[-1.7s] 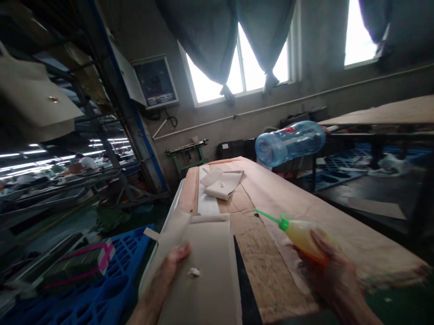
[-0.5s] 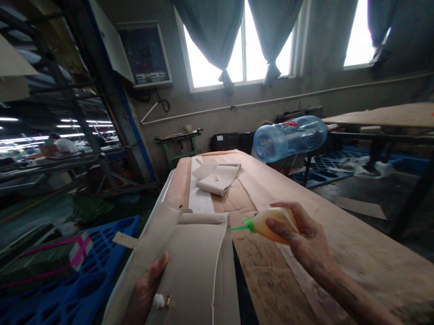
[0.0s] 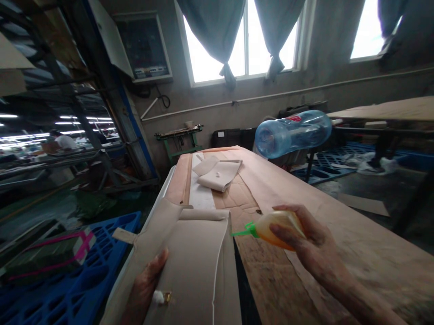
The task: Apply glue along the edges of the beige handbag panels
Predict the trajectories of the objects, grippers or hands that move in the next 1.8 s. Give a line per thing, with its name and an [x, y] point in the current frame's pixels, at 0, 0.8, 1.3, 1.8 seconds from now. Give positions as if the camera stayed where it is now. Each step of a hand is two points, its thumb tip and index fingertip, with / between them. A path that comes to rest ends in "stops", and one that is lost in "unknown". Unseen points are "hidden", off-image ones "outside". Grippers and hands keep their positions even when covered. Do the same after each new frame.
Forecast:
beige leather handbag: [189, 269] [189, 279] [188, 284] [187, 298]
glue squeeze bottle with green nozzle: [277, 229] [306, 283] [296, 269] outside
right hand: [272, 220]/[275, 213] [305, 269]/[303, 252] [292, 260]/[294, 246] [324, 324]/[319, 290]

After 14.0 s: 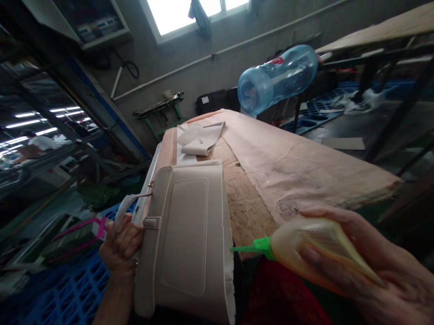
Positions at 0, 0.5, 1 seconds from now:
glue squeeze bottle with green nozzle: [315, 252] [329, 270] [343, 288]

